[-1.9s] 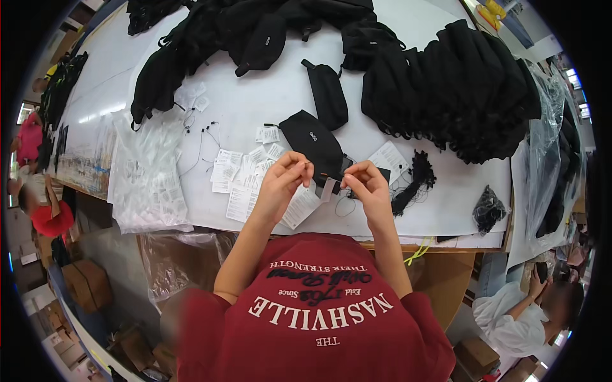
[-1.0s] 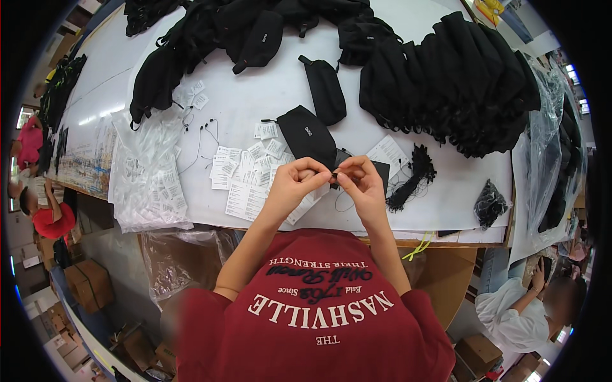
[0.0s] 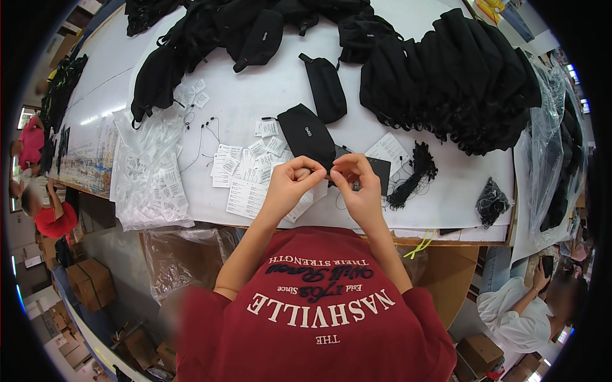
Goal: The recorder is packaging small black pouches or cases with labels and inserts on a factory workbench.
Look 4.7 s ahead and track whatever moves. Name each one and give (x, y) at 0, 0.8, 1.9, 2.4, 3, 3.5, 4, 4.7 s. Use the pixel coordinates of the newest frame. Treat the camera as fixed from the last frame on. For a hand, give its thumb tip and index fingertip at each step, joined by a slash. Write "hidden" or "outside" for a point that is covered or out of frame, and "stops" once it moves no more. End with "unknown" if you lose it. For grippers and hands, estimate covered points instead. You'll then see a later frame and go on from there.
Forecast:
black zippered pouch: (307, 135) (306, 133) (320, 147) (322, 168) (328, 158) (308, 170) (307, 172) (305, 175)
black and white hang tags: hidden hidden (355, 204) (354, 202) (348, 194) (347, 204) (342, 208) (336, 215)
small white desiccant packet: hidden hidden hidden hidden hidden (264, 150) (317, 168) (304, 173)
left hand: (323, 172)/(321, 173) (350, 209)/(345, 203) (311, 164)/(316, 158) (311, 180)/(322, 172) (250, 150)/(231, 138) (258, 153)/(254, 146) (306, 183)/(299, 154) (290, 173)/(296, 165)
right hand: (333, 173)/(337, 164) (306, 159)/(312, 142) (350, 157)/(357, 157) (349, 162)/(353, 162) (362, 161)/(365, 160) (341, 172)/(344, 170) (337, 172)/(340, 172) (331, 175)/(332, 173)

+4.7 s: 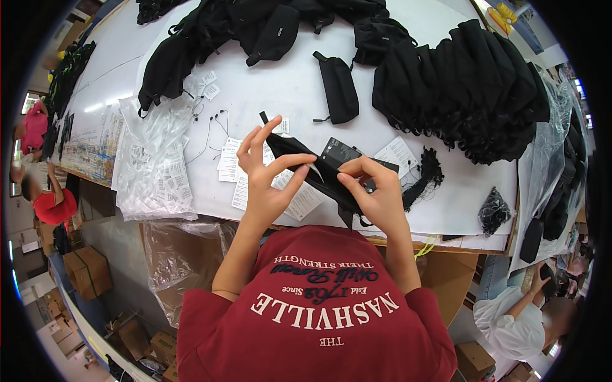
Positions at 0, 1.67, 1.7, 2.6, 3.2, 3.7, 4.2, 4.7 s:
black zippered pouch: (318, 174) (264, 164) (267, 165) (289, 165) (291, 176) (292, 171) (309, 176) (312, 176)
black and white hang tags: (345, 216) (408, 156) (405, 153) (309, 154) hidden hidden hidden hidden
left hand: (302, 171)/(308, 163) (250, 172)/(266, 150) (258, 173)/(271, 151) (300, 178)/(301, 154) (293, 186)/(295, 169) (291, 177)/(294, 163) (309, 178)/(311, 160) (311, 175)/(317, 164)
right hand: (342, 176)/(344, 173) (415, 154)/(400, 154) (410, 148)/(394, 150) (326, 177)/(336, 176) (315, 195)/(341, 183) (325, 190)/(337, 189) (348, 176)/(356, 173) (344, 171)/(346, 166)

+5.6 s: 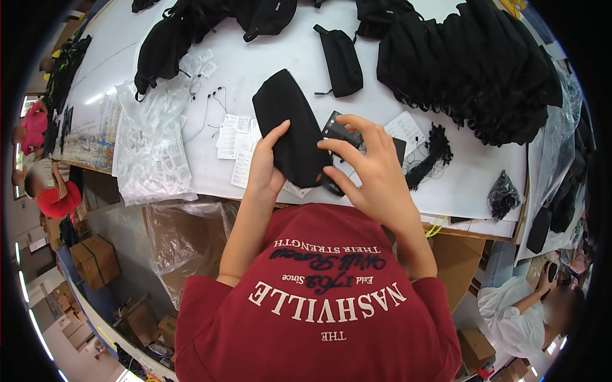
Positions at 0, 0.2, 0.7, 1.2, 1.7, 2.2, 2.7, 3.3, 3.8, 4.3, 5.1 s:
black zippered pouch: (292, 129) (302, 122) (342, 161) hidden hidden hidden hidden hidden hidden hidden hidden
black and white hang tags: (311, 163) (311, 163) (311, 163) (311, 163) (311, 163) (304, 143) (304, 147) (321, 144) (312, 148) (314, 145) (344, 150)
black tag string: hidden hidden hidden (359, 176) (359, 176) (359, 176) (356, 178) (376, 167) (342, 154) (338, 154) (336, 150)
left hand: (286, 122)/(297, 121) (289, 122)/(307, 117) (286, 158)/(295, 141) (286, 146)/(261, 120) (290, 153)/(274, 135) (286, 158)/(263, 148) (278, 159)/(262, 159) (304, 164)/(299, 140) (326, 162)/(325, 160) (327, 166)/(326, 156) (328, 148)/(329, 152)
right hand: (336, 171)/(329, 149) (330, 172)/(309, 151) (370, 160)/(367, 146) unknown

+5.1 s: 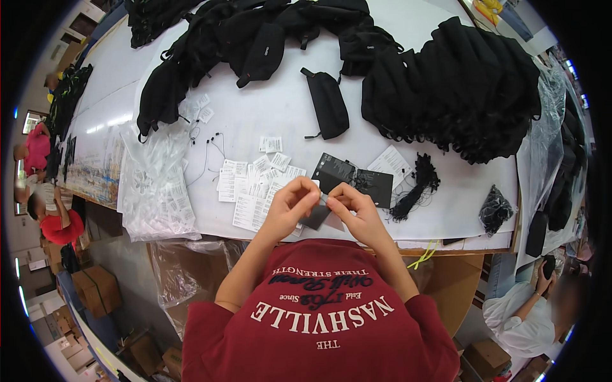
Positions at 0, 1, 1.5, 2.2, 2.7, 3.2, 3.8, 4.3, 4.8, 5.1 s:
black zippered pouch: (328, 104) (330, 96) (331, 130) (333, 159) (333, 159) (333, 159) (333, 159) (333, 159) (347, 167) (330, 182)
black and white hang tags: (318, 214) (336, 199) (342, 201) (338, 195) (335, 204) (331, 193) (352, 205) (348, 206) (363, 232) (336, 196)
black tag string: (323, 197) (348, 195) hidden hidden hidden (342, 193) (348, 198) (336, 203) hidden hidden
left hand: (317, 195)/(317, 198) (334, 127)/(329, 117) (320, 131)/(330, 115) (343, 186)/(343, 182) (334, 194)/(336, 187) (327, 186)/(328, 183) (342, 201)/(339, 201) (334, 207)/(330, 205) (344, 204)/(344, 188) (325, 186)/(333, 171)
right hand: (327, 204)/(328, 202) (347, 201)/(345, 203) (352, 202)/(351, 205) (353, 191)/(354, 188) (345, 199)/(346, 193) (362, 195)/(362, 190) (353, 192)/(352, 195) (338, 191)/(340, 187) (350, 159)/(355, 159) (356, 173)/(357, 168)

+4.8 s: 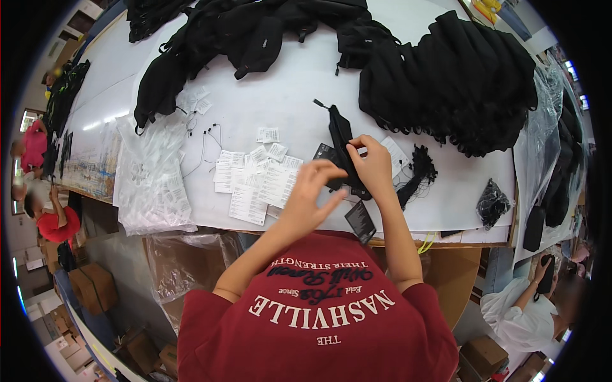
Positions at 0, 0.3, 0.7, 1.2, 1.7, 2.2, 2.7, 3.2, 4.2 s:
black zippered pouch: (346, 151) (332, 155) (329, 164) (332, 177) (327, 169) (288, 158) (263, 153) (307, 173) (312, 197)
black and white hang tags: (361, 222) (335, 183) (349, 205) (345, 203) (342, 201) (392, 176) (388, 174) (387, 135) (338, 160)
left hand: (342, 191)/(342, 174) (323, 173)/(332, 157) (319, 178)/(328, 168) (315, 189)/(323, 184) (314, 185)/(310, 174) (281, 167)/(280, 160) (251, 161)/(250, 151) (293, 180)/(294, 173) (302, 202)/(300, 196)
right hand: (348, 148)/(352, 148) (354, 159)/(355, 154) (351, 159)/(351, 154) (357, 143)/(357, 140) (346, 193)/(358, 152) (376, 174)/(387, 174) (392, 184)/(398, 178) (395, 140)/(377, 148) (344, 159)/(353, 171)

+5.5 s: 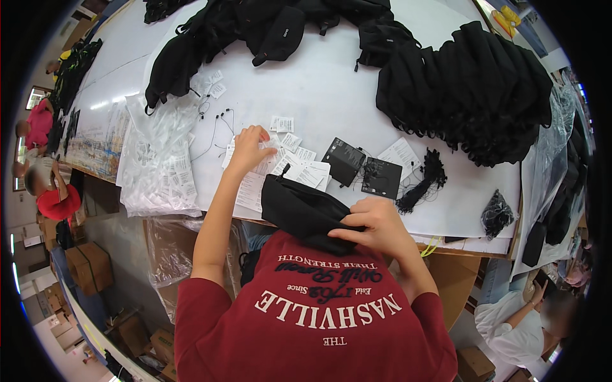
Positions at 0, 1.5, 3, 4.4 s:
black zippered pouch: (306, 212) (287, 143) (304, 157) hidden
left hand: (274, 151)/(265, 138) (284, 148)/(287, 138) (300, 152)/(312, 153) (282, 175)/(270, 156)
right hand: (334, 235)/(350, 228) (350, 180)/(352, 172) (330, 219)/(330, 211) unknown

